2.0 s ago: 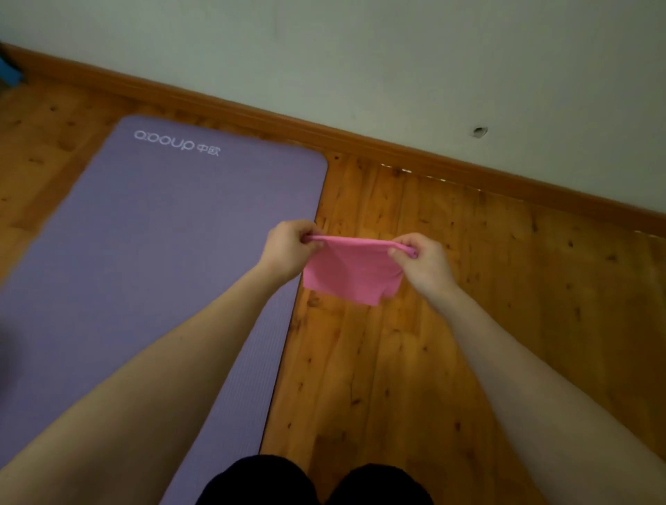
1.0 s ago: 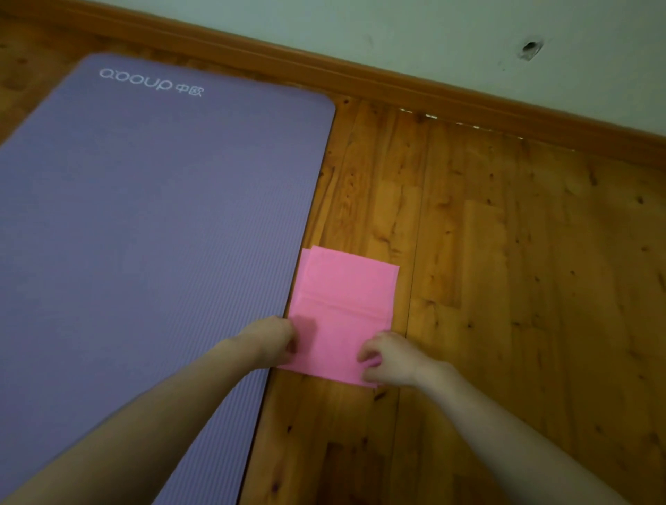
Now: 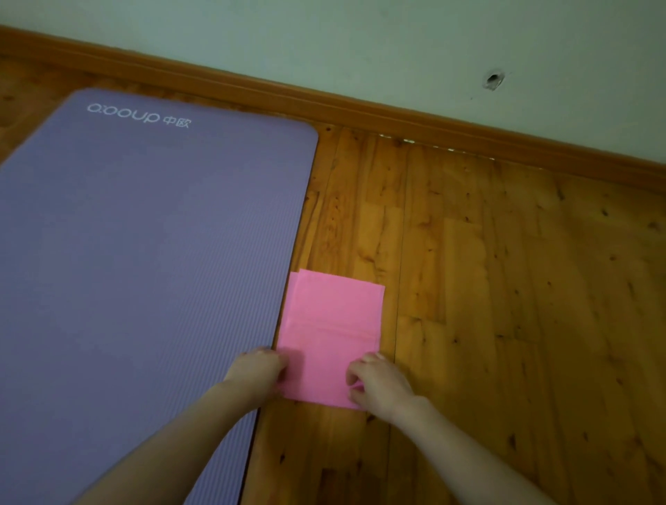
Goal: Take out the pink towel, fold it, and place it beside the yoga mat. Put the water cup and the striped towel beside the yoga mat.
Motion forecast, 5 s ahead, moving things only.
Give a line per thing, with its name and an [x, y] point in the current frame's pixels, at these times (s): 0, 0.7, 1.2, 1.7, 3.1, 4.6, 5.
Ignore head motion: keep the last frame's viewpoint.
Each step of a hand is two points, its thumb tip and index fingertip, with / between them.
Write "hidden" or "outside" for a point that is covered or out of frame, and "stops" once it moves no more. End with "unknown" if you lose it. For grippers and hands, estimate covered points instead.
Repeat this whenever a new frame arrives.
pink towel: [330, 336] [334, 367] stops
left hand: [278, 378]/[279, 365] [345, 295]/[330, 272] unknown
right hand: [349, 384]/[347, 372] [437, 345]/[427, 316] unknown

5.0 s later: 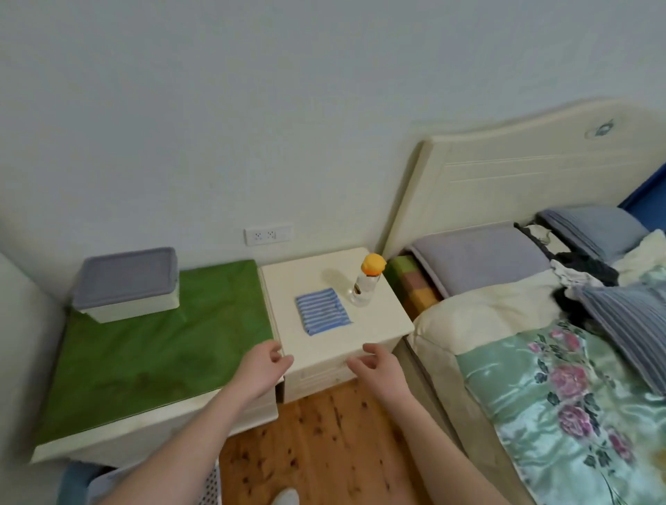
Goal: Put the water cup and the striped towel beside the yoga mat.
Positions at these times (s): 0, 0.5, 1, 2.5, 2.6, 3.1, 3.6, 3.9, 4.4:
blue and white striped towel: [322, 310] [322, 310] [324, 309] [192, 264] [175, 283] outside hidden hidden hidden
clear water bottle with yellow lid: [367, 280] [367, 280] [370, 279] [229, 218] [205, 225] outside hidden hidden hidden
left hand: [291, 356]/[279, 344] [329, 299]/[318, 301] [316, 307]/[305, 314] [188, 264]/[179, 267] [168, 285]/[156, 287] outside unknown
right hand: [348, 356]/[361, 342] [381, 292]/[392, 285] [362, 291]/[370, 278] [232, 243]/[226, 222] [216, 254]/[201, 233] outside unknown

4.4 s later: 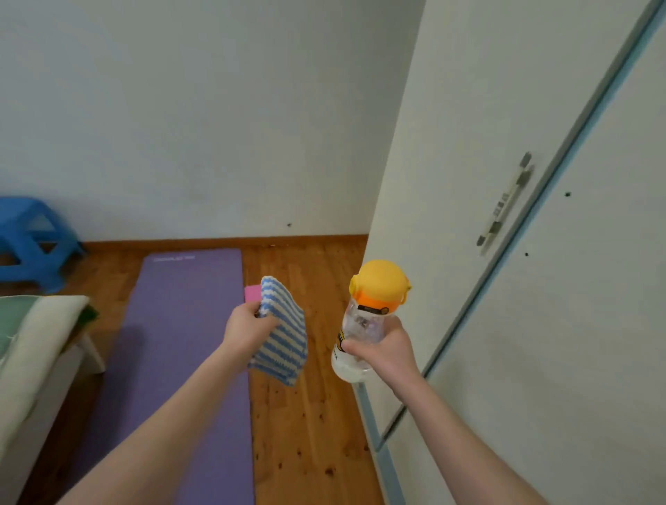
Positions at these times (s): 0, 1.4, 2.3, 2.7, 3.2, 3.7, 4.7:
blue and white striped towel: [281, 331] [240, 178] [250, 234] [257, 256] [255, 267] stops
clear water bottle with yellow lid: [368, 318] [271, 157] [270, 224] [273, 246] stops
left hand: [276, 316]/[277, 310] [235, 176]/[236, 175] [248, 233]/[248, 232] [255, 253]/[253, 252] [244, 267]/[243, 264] [245, 268]/[245, 264] [255, 270]/[254, 266]
right hand: [342, 342]/[368, 319] [266, 175]/[270, 165] [265, 235]/[270, 230] [269, 257]/[271, 250] stops

